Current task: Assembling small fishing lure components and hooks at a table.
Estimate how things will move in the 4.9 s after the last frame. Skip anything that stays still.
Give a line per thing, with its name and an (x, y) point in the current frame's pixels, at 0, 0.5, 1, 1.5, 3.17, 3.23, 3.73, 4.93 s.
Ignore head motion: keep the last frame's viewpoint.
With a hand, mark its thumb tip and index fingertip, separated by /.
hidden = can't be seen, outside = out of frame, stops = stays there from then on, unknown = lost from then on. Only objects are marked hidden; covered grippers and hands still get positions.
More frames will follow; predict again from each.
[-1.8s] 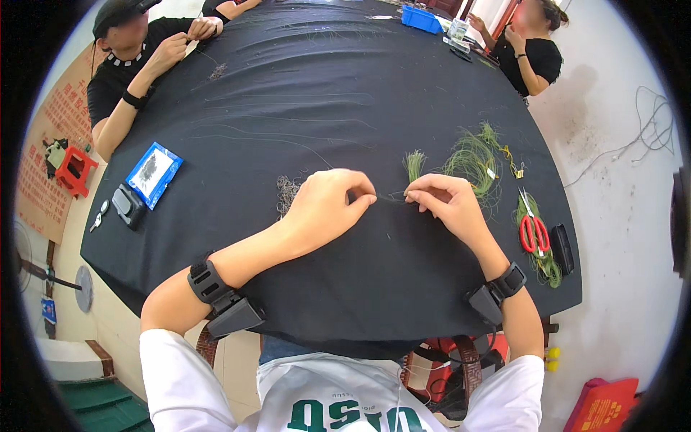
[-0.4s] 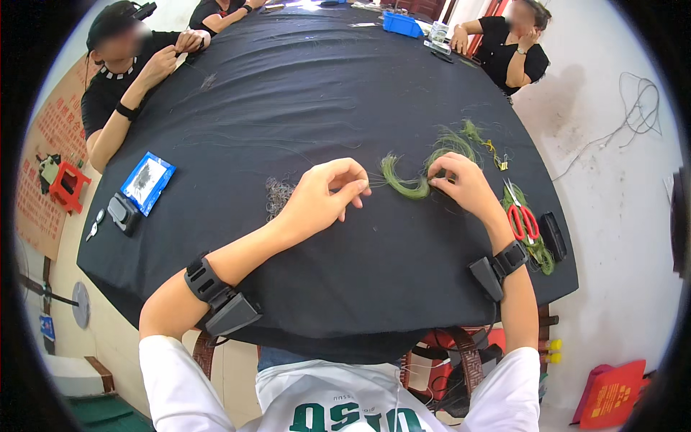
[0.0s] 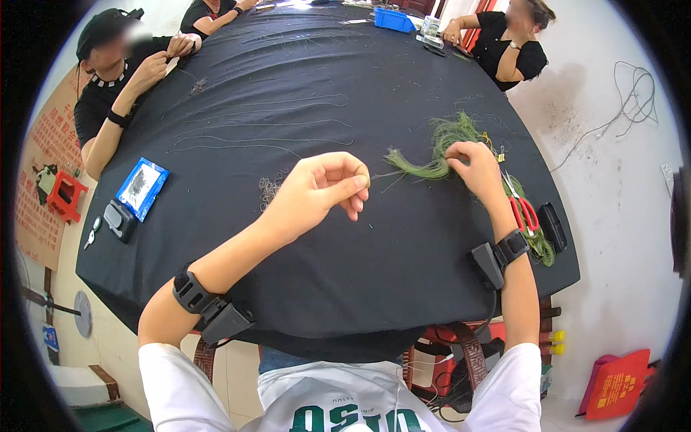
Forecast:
bundle of green fishing lines: (441, 164) (460, 159) stops
single green line strand: (389, 174) (363, 225) (339, 272) (334, 280) (331, 273) (330, 273) (329, 274) (320, 270)
left hand: (366, 178)/(367, 185) (268, 98)/(273, 95) (336, 221)/(333, 217) (336, 223)/(337, 217) (308, 200)/(304, 197) (310, 196)/(306, 195) (302, 194)/(302, 185) (336, 220)/(342, 208)
right hand: (450, 162)/(451, 156) (474, 160)/(472, 150) (383, 175)/(373, 158) (358, 224)/(355, 226) (364, 211)/(361, 218) (364, 211)/(361, 218) (362, 212)/(359, 218) (357, 223)/(351, 222)

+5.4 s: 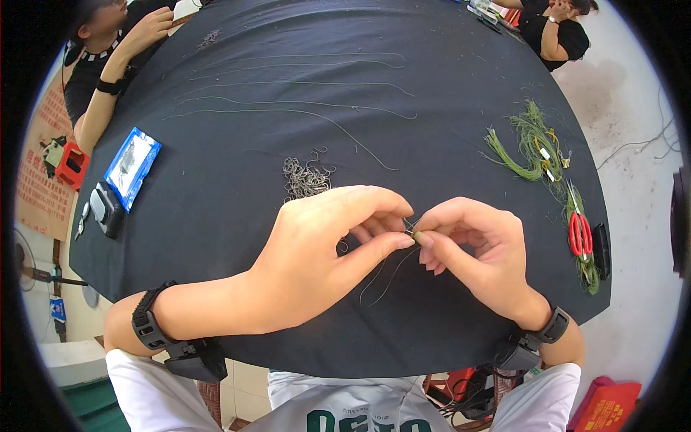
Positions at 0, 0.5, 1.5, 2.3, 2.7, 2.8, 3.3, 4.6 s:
single green line strand: (366, 301) (372, 303) (386, 286) (398, 290) (401, 290) (401, 290) (399, 292) (392, 357)
small metal fish hook: (410, 230) (412, 234) (412, 234) (414, 238) (413, 241) (413, 241) (411, 243) (422, 244)
left hand: (395, 240)/(402, 213) (396, 243)/(400, 229) (391, 241)/(400, 229) (390, 239)/(400, 229) (390, 243)/(402, 232) (391, 245)/(402, 233) (389, 245)/(401, 236) (405, 239)/(411, 242)
right hand: (425, 236)/(417, 232) (421, 240)/(417, 234) (423, 240)/(415, 234) (425, 240)/(412, 237) (424, 239)/(411, 238) (424, 240)/(411, 238) (422, 242)/(411, 239) (445, 255)/(445, 236)

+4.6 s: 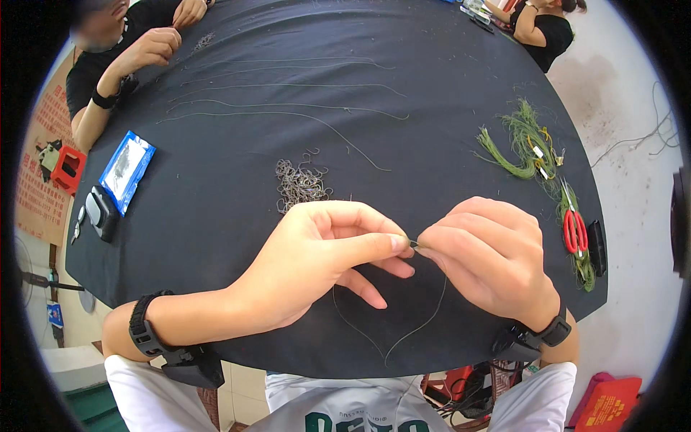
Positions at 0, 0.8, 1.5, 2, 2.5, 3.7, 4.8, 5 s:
single green line strand: (385, 356) (384, 358) (371, 361) (373, 327) (381, 314) (403, 330) (435, 296) (436, 302)
small metal fish hook: (413, 244) (414, 249) (415, 249) (404, 223) (409, 221) (427, 226) (411, 225) (418, 233)
left hand: (396, 239)/(403, 242) (399, 246)/(405, 246) (400, 248)/(404, 247) (392, 229)/(393, 226) (392, 221)/(397, 214) (406, 232)/(415, 222) (385, 230)/(393, 224) (386, 237)/(394, 231)
right hand: (437, 254)/(436, 235) (433, 255)/(433, 234) (436, 255)/(436, 235) (451, 214)/(448, 181) (435, 234)/(419, 210) (432, 221)/(411, 196) (454, 215)/(451, 207) (443, 216)/(436, 210)

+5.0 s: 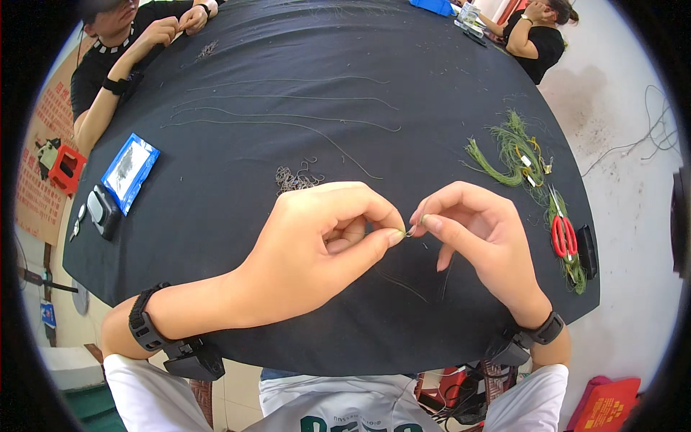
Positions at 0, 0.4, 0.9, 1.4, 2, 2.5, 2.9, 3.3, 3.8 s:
single green line strand: (425, 299) (400, 282) (396, 293) (392, 269) (408, 259) (420, 264) (418, 279) (407, 282) (419, 275)
small metal fish hook: (407, 234) (403, 235) (395, 213) (396, 211) (404, 228) (412, 246) (416, 259) (412, 241) (416, 255)
left hand: (378, 239)/(385, 233) (387, 238)/(392, 232) (383, 215)/(385, 215) (374, 218)/(377, 208) (378, 230)/(390, 221) (379, 248)/(394, 238) (389, 255)/(403, 249) (382, 243)/(394, 234) (380, 257)/(399, 247)
right hand: (431, 219)/(424, 214) (434, 217)/(426, 219) (419, 233)/(410, 231) (411, 246)/(403, 238) (432, 241)/(431, 220) (437, 233)/(440, 214) (422, 236)/(414, 225) (409, 261)/(401, 245) (445, 249)/(435, 230)

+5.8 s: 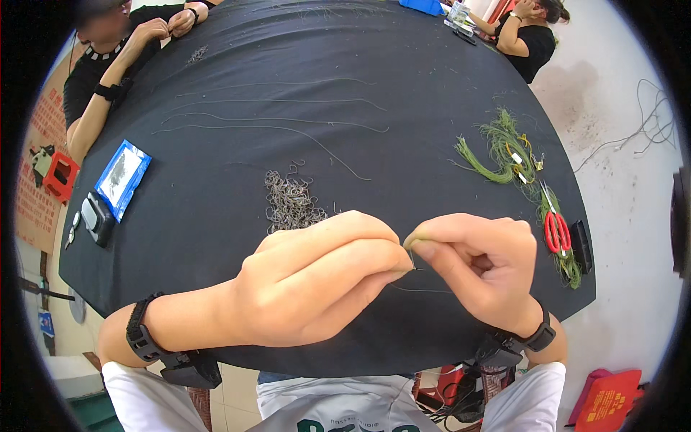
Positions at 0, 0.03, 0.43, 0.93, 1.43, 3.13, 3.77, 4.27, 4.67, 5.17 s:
single green line strand: (410, 288) (410, 289) (411, 255) (419, 283) (411, 285) (418, 283) (418, 265) (426, 277) (414, 238) (399, 225)
small metal fish hook: (413, 268) (414, 268) (397, 259) (415, 272) (413, 262) (414, 272) (410, 261) (416, 269) (401, 234) (401, 236)
left hand: (384, 270)/(400, 257) (383, 270)/(398, 257) (374, 250)/(393, 241) (387, 274)/(400, 260) (386, 267)/(399, 255) (370, 264)/(389, 262) (368, 256)/(389, 249) (378, 258)/(394, 255) (378, 237)/(388, 229) (373, 235)/(383, 226)
right hand: (423, 250)/(416, 238) (420, 252)/(413, 240) (394, 281)/(389, 267) (428, 246)/(423, 235) (423, 238)/(415, 228) (431, 251)/(429, 238) (416, 284)/(415, 273) (404, 257)/(393, 255) (405, 229)/(392, 219) (408, 245)/(410, 236)

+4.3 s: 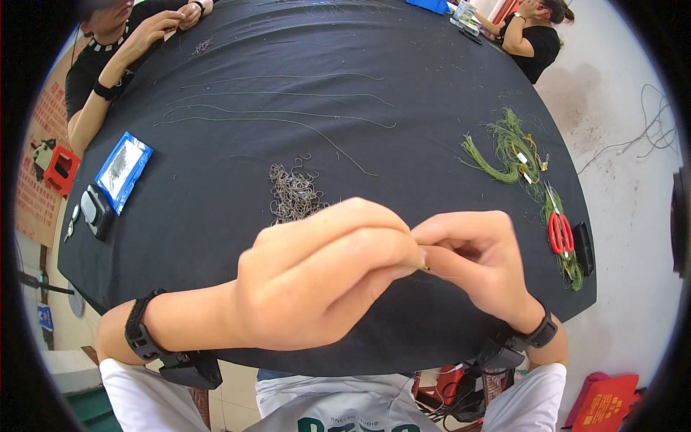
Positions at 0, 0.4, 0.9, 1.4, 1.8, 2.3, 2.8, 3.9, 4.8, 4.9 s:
single green line strand: (434, 274) (421, 235) (407, 222) (415, 220) (390, 224) (394, 208) (386, 256) (435, 192) (431, 199) (428, 196)
small metal fish hook: (425, 267) (410, 230) (408, 233) (415, 219) (416, 217) (403, 240) (398, 240) (391, 226) (387, 219) (382, 218)
left hand: (386, 255)/(404, 252) (386, 233)/(396, 225) (380, 231)/(390, 222) (383, 236)/(389, 227) (363, 227)/(395, 194) (383, 250)/(387, 235) (375, 239)/(382, 231) (378, 230)/(376, 226) (367, 225)/(365, 223) (363, 224)/(362, 221)
right hand: (411, 254)/(400, 251) (410, 226)/(397, 215) (416, 242)/(418, 233) (434, 225)/(420, 220) (438, 221)/(421, 217) (409, 243)/(403, 235) (409, 237)/(402, 234) (550, 121)/(535, 114) (543, 119)/(545, 109) (518, 121)/(529, 99)

